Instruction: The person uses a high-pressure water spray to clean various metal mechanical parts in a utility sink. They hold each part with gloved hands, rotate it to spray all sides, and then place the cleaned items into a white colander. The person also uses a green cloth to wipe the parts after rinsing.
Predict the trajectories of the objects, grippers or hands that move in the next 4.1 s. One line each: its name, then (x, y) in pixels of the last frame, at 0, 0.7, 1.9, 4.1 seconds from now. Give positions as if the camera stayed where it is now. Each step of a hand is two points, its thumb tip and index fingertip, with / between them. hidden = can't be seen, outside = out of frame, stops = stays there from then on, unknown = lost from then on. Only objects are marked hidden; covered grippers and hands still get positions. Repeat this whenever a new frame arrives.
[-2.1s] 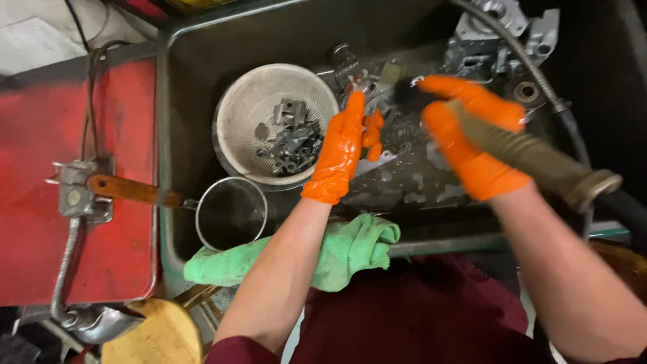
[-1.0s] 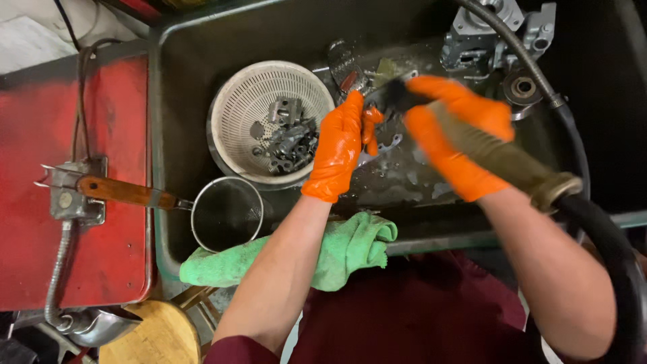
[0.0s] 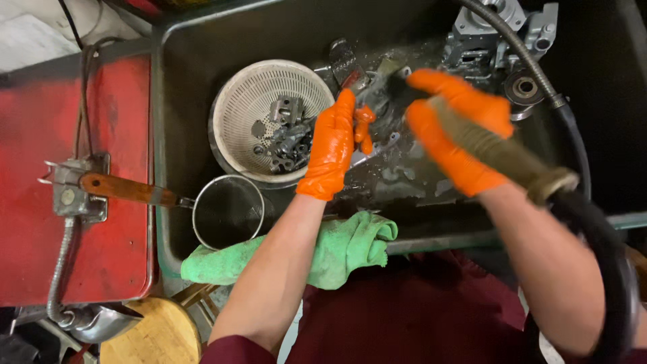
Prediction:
tan-handled cleaning brush with hose: (477, 143) (441, 163) (445, 168) (459, 151)
curved silver metal bracket plate: (384, 123) (381, 105) (375, 94) (353, 94)
left hand: (347, 94)/(364, 129) (348, 92)/(356, 131) (344, 105)/(359, 91) (328, 90)/(351, 82)
right hand: (420, 110)/(414, 79) (402, 122)/(387, 100) (383, 140)/(375, 108) (407, 132)/(401, 93)

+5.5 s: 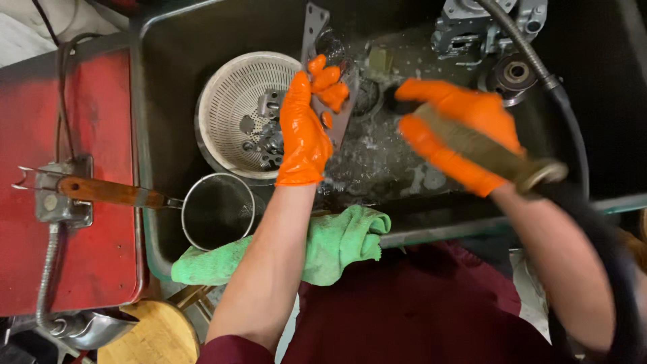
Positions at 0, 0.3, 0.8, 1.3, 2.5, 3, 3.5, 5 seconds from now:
tan-handled cleaning brush with hose: (469, 143) (404, 184) (462, 139) (416, 193) (421, 164) (413, 163) (409, 162) (430, 160)
curved silver metal bracket plate: (326, 83) (325, 115) (358, 104) (370, 81) (338, 68) (328, 70) (342, 67) (343, 69)
left hand: (301, 77)/(318, 65) (307, 75)/(348, 69) (315, 72)/(359, 82) (306, 74)/(364, 61) (331, 95)/(293, 39) (323, 105)/(289, 44) (326, 95)/(307, 45) (267, 81)/(311, 41)
right hand: (427, 115)/(402, 97) (355, 161)/(348, 121) (394, 118)/(386, 90) (363, 162)/(354, 125) (371, 134)/(364, 111) (373, 133)/(358, 111) (361, 141)/(356, 116) (371, 119)/(354, 110)

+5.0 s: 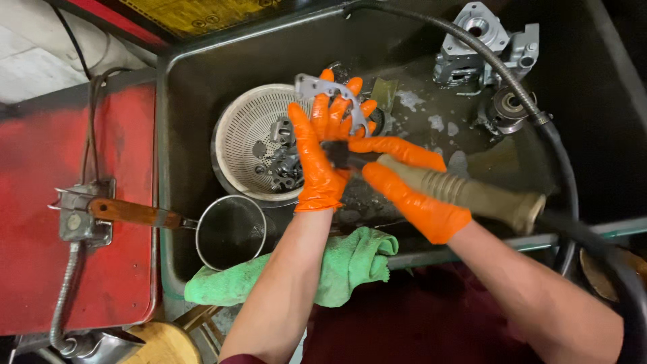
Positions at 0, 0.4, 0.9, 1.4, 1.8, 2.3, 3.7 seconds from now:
tan-handled cleaning brush with hose: (435, 185) (446, 181) (468, 163) (458, 172) (453, 179) (433, 193) (419, 185)
curved silver metal bracket plate: (352, 101) (358, 99) (378, 146) (381, 155) (376, 143) (361, 116) (369, 133)
left hand: (283, 112)/(322, 77) (289, 111)/(342, 75) (316, 103)/(382, 111) (335, 105)/(398, 128) (324, 102)/(383, 113) (295, 106)/(353, 96) (353, 100)/(367, 134)
right hand: (378, 147)/(362, 139) (385, 137)/(371, 136) (406, 120)/(392, 119) (417, 150)/(393, 125) (410, 163)/(394, 144) (370, 179)/(363, 157) (386, 155)/(386, 127)

